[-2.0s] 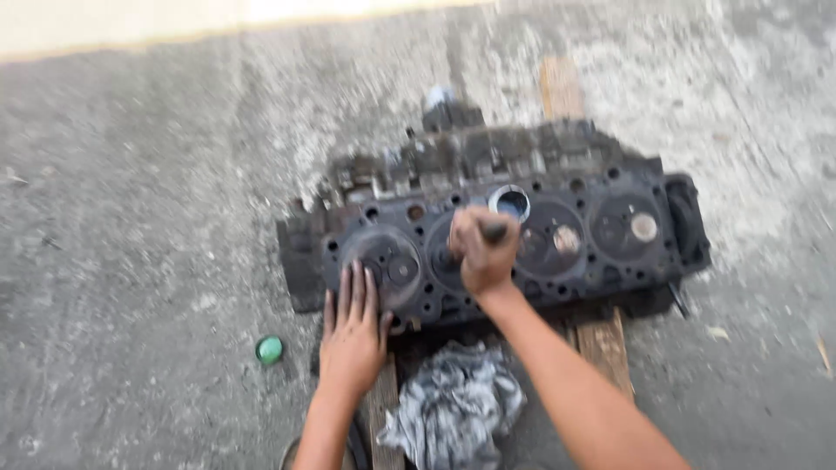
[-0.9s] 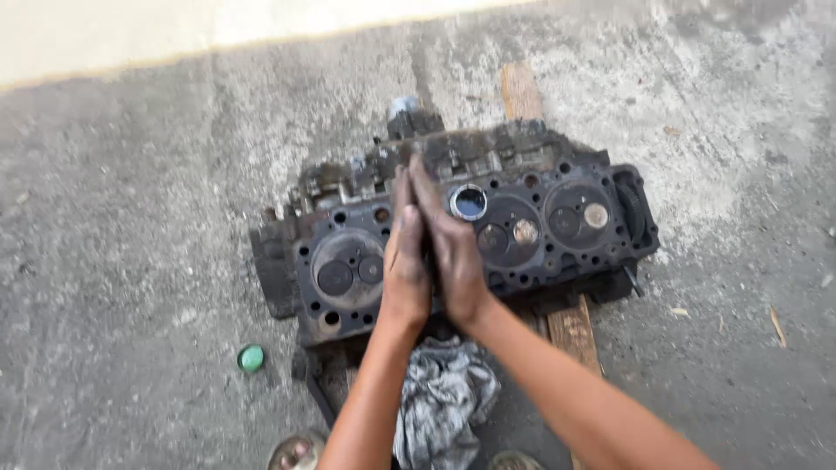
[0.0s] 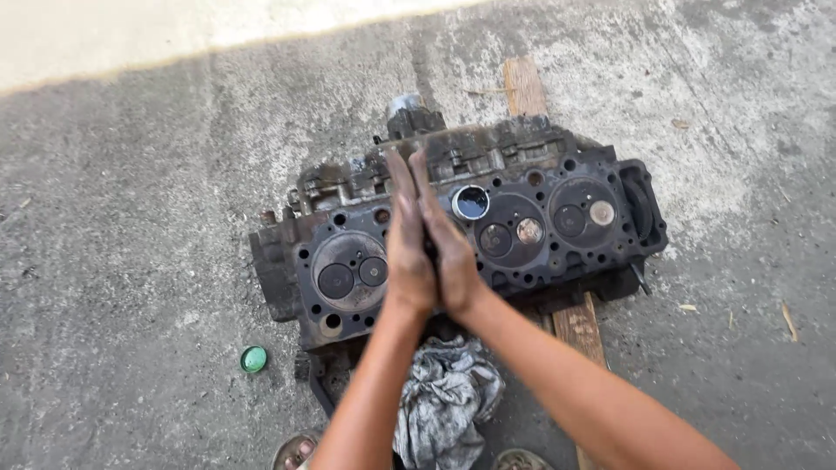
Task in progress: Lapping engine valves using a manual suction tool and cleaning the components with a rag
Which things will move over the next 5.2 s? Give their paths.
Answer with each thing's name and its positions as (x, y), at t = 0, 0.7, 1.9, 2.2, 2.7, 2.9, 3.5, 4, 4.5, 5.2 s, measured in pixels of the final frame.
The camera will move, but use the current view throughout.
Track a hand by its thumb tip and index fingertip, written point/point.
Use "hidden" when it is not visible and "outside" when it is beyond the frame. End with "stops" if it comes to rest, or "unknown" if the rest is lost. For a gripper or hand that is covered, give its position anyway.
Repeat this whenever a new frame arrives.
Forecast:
dark suction valve lapping tool: (430, 248) (474, 243) hidden hidden (427, 242) (475, 256) (465, 235) (443, 243) (436, 240) (426, 235)
left hand: (406, 191)/(393, 146) (350, 302)/(328, 266) (433, 239)/(430, 192) (402, 204)/(401, 165) (392, 192)/(385, 150) (353, 276)/(325, 241) (358, 311)/(324, 272) (367, 302)/(338, 267) (446, 229)/(457, 260) (375, 192)/(374, 154)
right hand: (412, 210)/(404, 174) (441, 221)/(459, 267) (431, 254)/(424, 200) (432, 246)/(410, 195) (411, 259)/(409, 204) (440, 239)/(458, 271) (445, 228)/(456, 244) (406, 244)/(437, 266) (424, 262)/(441, 234) (438, 227)/(423, 225)

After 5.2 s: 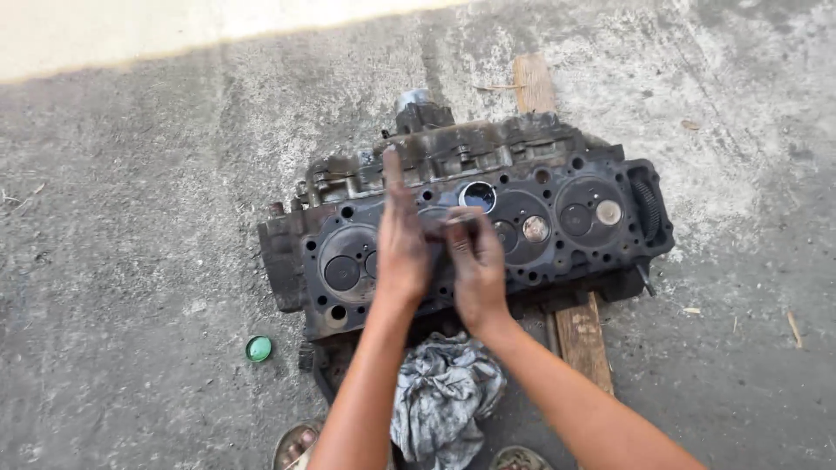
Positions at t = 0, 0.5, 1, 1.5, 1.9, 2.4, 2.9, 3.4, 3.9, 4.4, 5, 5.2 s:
dark suction valve lapping tool: (438, 231) (496, 228) (453, 241) (454, 248) (455, 253) (457, 259) (478, 235) (464, 252) (427, 251) (484, 239) (443, 256) (469, 246)
left hand: (390, 186)/(390, 151) (369, 302)/(344, 264) (375, 298)/(354, 260) (475, 224)/(485, 196) (438, 214)/(422, 169) (393, 240)/(376, 203) (381, 301)/(353, 264) (410, 272)/(396, 233) (422, 199)/(406, 150) (390, 277)/(365, 240) (390, 299)/(366, 260) (391, 287)/(370, 252)
right hand: (450, 224)/(435, 221) (476, 215)/(470, 218) (433, 214)/(447, 254) (426, 234)/(431, 234) (437, 199)/(427, 155) (436, 247)/(428, 253) (461, 218)/(474, 249) (436, 229)/(449, 265) (445, 250)/(431, 192) (464, 220)/(468, 254) (414, 230)/(434, 269) (444, 227)/(458, 245)

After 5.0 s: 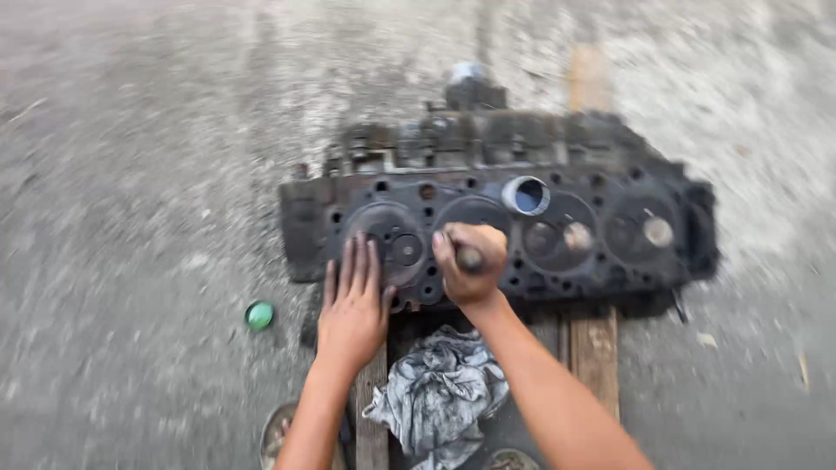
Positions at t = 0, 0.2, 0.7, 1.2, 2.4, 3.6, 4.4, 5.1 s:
dark suction valve lapping tool: (466, 255) (491, 245) (479, 242) (464, 238) hidden (463, 223) (470, 273) (358, 337)
stained grey rag: (436, 393) (436, 393) (436, 393) (436, 393) (436, 393) (436, 393) (436, 393) (474, 272)
left hand: (395, 289)/(373, 245) (400, 279)/(380, 239) (530, 251)/(523, 244) (476, 222)/(488, 230) (471, 183)/(478, 135) (448, 207)/(452, 168) (439, 279)/(450, 263) (325, 327)/(377, 308)
right hand: (438, 224)/(455, 268) (467, 222)/(480, 243) (477, 262)/(495, 250) (503, 291)/(491, 286) (477, 238)/(473, 179) (471, 203)/(457, 225) (532, 253)/(479, 262) (466, 224)/(474, 204)

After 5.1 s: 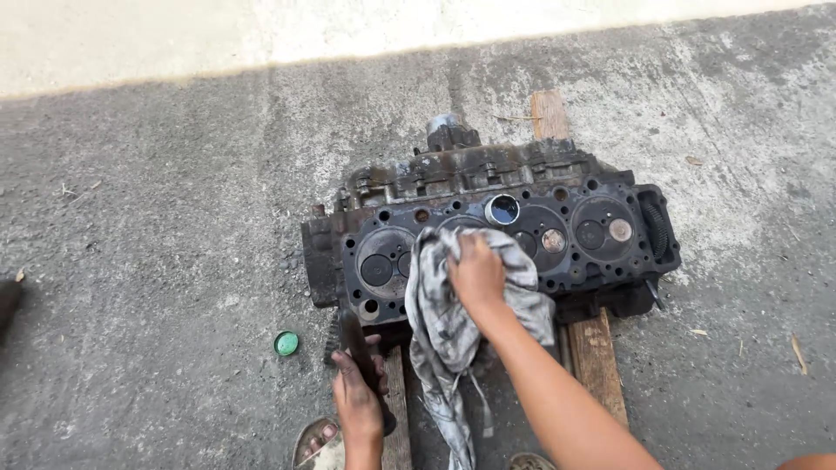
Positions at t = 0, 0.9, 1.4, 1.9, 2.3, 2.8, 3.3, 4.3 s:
dark suction valve lapping tool: (363, 366) (381, 354) (388, 371) (391, 362) (350, 328) (371, 312) (356, 314) (453, 307)
stained grey rag: (464, 300) (452, 332) (452, 334) (462, 345) (467, 344) (448, 360) (486, 341) (465, 412)
left hand: (333, 355)/(380, 341) (352, 347)/(397, 334) (356, 356)/(400, 342) (355, 342)/(403, 327) (300, 326)/(327, 312) (318, 315)/(347, 300) (313, 317)/(346, 304) (445, 309)/(448, 292)
right hand: (454, 260)/(460, 243) (442, 297)/(444, 286) (445, 285)/(451, 276) (464, 302)/(462, 301) (517, 315)/(504, 307) (447, 381)/(427, 346) (454, 345)/(449, 325) (440, 295)/(434, 290)

